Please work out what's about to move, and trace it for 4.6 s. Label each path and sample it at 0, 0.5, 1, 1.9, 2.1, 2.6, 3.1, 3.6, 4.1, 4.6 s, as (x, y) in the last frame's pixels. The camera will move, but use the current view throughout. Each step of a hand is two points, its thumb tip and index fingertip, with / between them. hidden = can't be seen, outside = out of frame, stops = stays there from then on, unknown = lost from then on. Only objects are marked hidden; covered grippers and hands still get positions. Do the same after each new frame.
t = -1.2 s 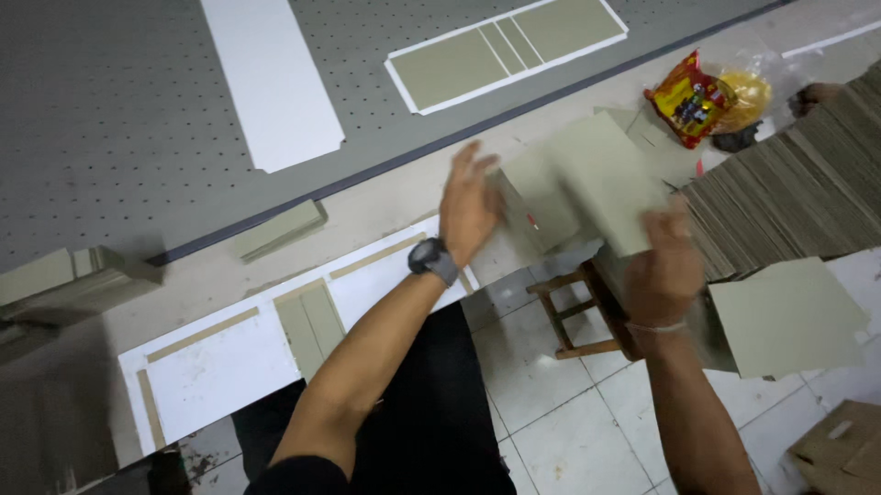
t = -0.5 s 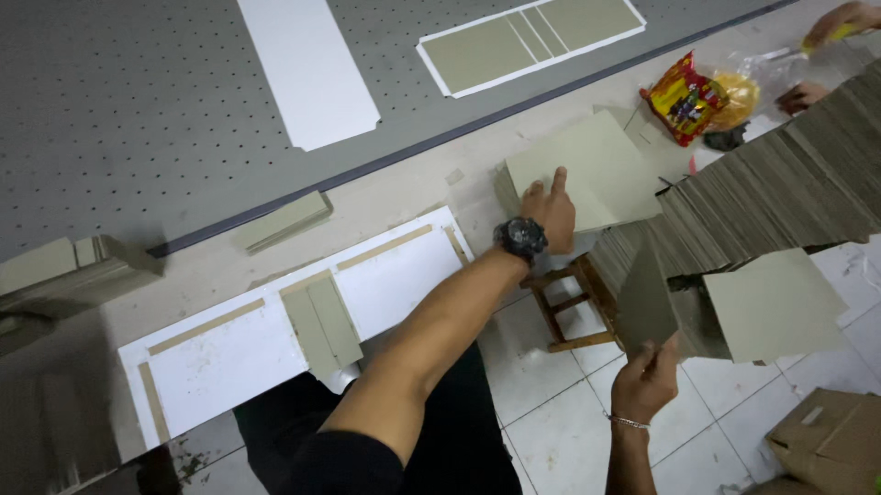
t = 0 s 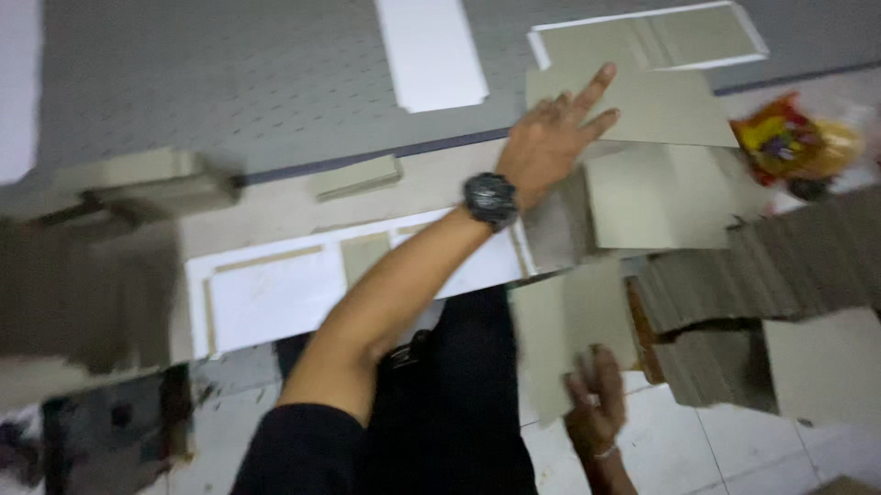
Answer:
grey cardboard panel: (575, 330) (465, 261) (461, 257) (450, 265) stops
grey cardboard panel: (626, 104) (277, 269) (279, 310) (276, 300) (276, 309) stops
red cover paper with white back: (16, 85) (16, 85) (16, 85) (16, 85) (16, 85) (16, 85) (16, 85) (16, 85) (16, 85) outside
left hand: (561, 122)/(615, 113) (249, 322)/(273, 296) (252, 353)/(280, 332) (295, 337)/(294, 303) (306, 284)/(300, 276) (302, 279)/(301, 264) (303, 283)/(303, 265) (301, 281)/(298, 269) (312, 237)/(305, 221) (257, 119)/(254, 94)
right hand: (570, 383)/(603, 358) (464, 303)/(437, 288) (461, 300)/(432, 284) (354, 282)/(346, 250) (463, 155)/(465, 113) (528, 89)/(522, 55) (554, 69)/(549, 38) (533, 72)/(553, 20) (291, 81)/(308, 77) (306, 56)/(310, 72)

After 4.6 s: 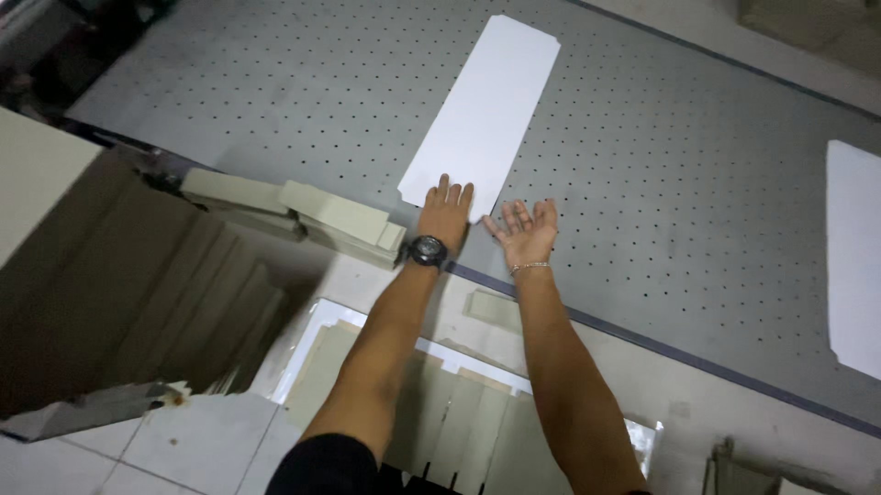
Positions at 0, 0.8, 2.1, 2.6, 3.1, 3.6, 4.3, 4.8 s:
red cover paper with white back: (482, 118) (532, 270) (507, 462) (490, 451) (486, 449) (460, 438) (457, 434) (469, 436)
left hand: (459, 208)/(471, 185) (481, 368)/(517, 365) (310, 366)/(336, 342) (319, 353)/(341, 333) (315, 355)/(339, 333) (317, 355)/(340, 334) (321, 349)/(334, 332) (379, 372)/(341, 331)
right hand: (548, 197)/(533, 201) (563, 296)/(604, 259) outside outside/(695, 493) outside/(686, 485) (650, 466)/(661, 461) (643, 457)/(657, 462) (634, 453)/(685, 453)

